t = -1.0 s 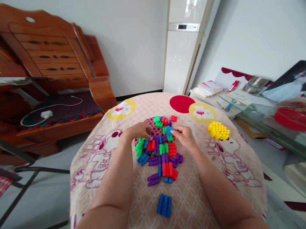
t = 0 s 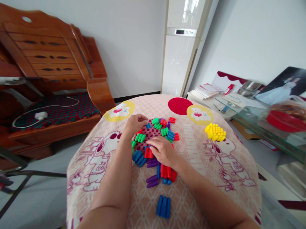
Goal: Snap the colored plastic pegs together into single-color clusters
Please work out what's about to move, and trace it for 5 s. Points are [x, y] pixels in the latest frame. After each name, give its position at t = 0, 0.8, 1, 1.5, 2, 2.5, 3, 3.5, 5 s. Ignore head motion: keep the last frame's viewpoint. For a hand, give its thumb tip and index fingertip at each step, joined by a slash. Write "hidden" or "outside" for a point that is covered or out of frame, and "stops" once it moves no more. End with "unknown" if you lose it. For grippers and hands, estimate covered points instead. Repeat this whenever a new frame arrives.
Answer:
blue peg block: [149, 146] [179, 123] [190, 123] [191, 125] [191, 125] [191, 125] [191, 125] [191, 125] hidden
blue peg block: [148, 126] [149, 121] [156, 121] [165, 126] [167, 132] [197, 122] [193, 126] [193, 125] hidden
blue peg block: [171, 135] [171, 135] [171, 135] [171, 135] [171, 135] [171, 135] [171, 135] [171, 135] [189, 126]
left hand: [148, 122]/[147, 121] [148, 118]/[148, 116] [156, 120]/[155, 118] [166, 124]/[163, 122] [167, 128]/[167, 126] [151, 116]/[150, 116] stops
right hand: [148, 147]/[142, 145] [180, 125]/[179, 124] [190, 124]/[190, 124] [174, 125]/[172, 126] [168, 131]/[166, 130] [198, 122]/[198, 120] [196, 123]/[193, 123] [170, 138]/[173, 137] [191, 128]/[192, 131]

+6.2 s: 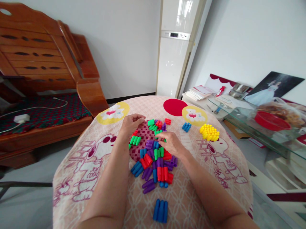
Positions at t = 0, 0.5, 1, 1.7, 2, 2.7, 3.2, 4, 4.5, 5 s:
blue peg block: [137, 169] [137, 169] [137, 169] [178, 129] [191, 126] [190, 129] hidden hidden hidden hidden
blue peg block: [155, 175] [155, 175] [155, 175] [155, 175] [155, 175] [155, 175] [155, 175] [172, 143] [179, 131] [184, 128]
blue peg block: [156, 145] [158, 143] [159, 141] [159, 138] stops
left hand: [146, 119]/[145, 119] [144, 119]/[144, 119] [143, 119]/[143, 118] [143, 118]/[142, 118] [143, 118]/[142, 118] [142, 119]/[142, 118] [140, 118]/[140, 118] stops
right hand: [159, 142]/[152, 139] [155, 144]/[150, 142] [141, 162]/[137, 161] [179, 130]/[178, 126] [192, 127]/[193, 123] [193, 129]/[192, 123] [166, 162]/[166, 167] [158, 178]/[158, 181] [182, 134]/[181, 135] [184, 131]/[185, 132]

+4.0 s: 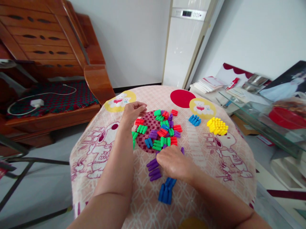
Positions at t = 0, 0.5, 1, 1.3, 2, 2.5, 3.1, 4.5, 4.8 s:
blue peg block: [181, 133] [188, 121] [192, 119] [190, 121] hidden hidden hidden hidden hidden
blue peg block: [171, 182] [171, 182] [171, 182] [171, 182] [171, 182] [169, 180] [172, 124] [196, 121] [194, 122]
right hand: [163, 165]/[163, 167] [189, 125]/[188, 127] [191, 123]/[191, 124] [191, 123]/[190, 125] [190, 117]/[188, 114] [170, 200]/[162, 197] [174, 127]/[171, 124] [200, 119]/[201, 119] [194, 123]/[196, 122]

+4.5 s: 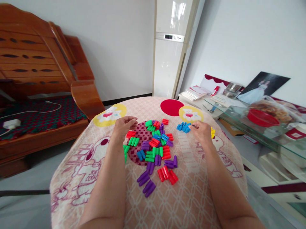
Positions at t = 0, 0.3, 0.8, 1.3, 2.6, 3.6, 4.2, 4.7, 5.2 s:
blue peg block: [142, 155] [142, 155] [142, 155] [142, 155] [142, 155] [142, 155] [140, 157] [147, 147] [154, 137]
right hand: [189, 126]/[190, 126] [185, 130]/[187, 129] [175, 134]/[174, 136] [165, 140]/[167, 138] [171, 128]/[169, 127] [183, 121]/[178, 122] [140, 154]/[142, 154] [139, 160]/[139, 161] [154, 134]/[155, 138]

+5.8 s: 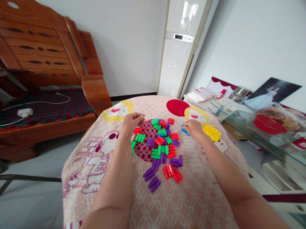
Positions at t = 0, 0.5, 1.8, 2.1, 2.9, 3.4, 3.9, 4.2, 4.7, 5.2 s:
blue peg block: hidden [160, 136] hidden [182, 125] hidden hidden hidden hidden hidden hidden
left hand: [145, 117]/[144, 117] [145, 116]/[144, 117] [143, 116]/[143, 117] [138, 116]/[138, 116] [168, 125]/[170, 125] [181, 135]/[181, 130] [184, 131]/[185, 127] [182, 131]/[183, 126] [186, 158]/[188, 155] [186, 164]/[186, 164]
right hand: [184, 127]/[185, 129] [161, 136]/[162, 138] unknown

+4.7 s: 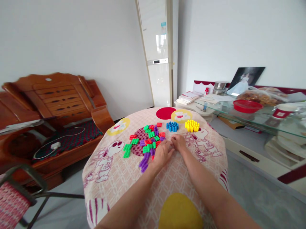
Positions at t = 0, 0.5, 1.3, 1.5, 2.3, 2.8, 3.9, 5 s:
red peg block: [159, 125] [159, 125] [159, 125] [159, 125] [159, 125] [159, 125] hidden [179, 143]
left hand: [171, 148]/[172, 146] [172, 153]/[173, 154] [164, 153]/[169, 153] [161, 152]/[167, 151] [153, 148]/[159, 145] [155, 121]/[156, 119] [137, 135]/[140, 130] [180, 137]/[180, 139]
right hand: [172, 138]/[170, 140] [173, 137]/[171, 139] [173, 137]/[172, 139] [173, 137]/[172, 139] [173, 137]/[173, 139] [173, 137]/[172, 140] [175, 142]/[173, 141] [182, 141]/[180, 140]

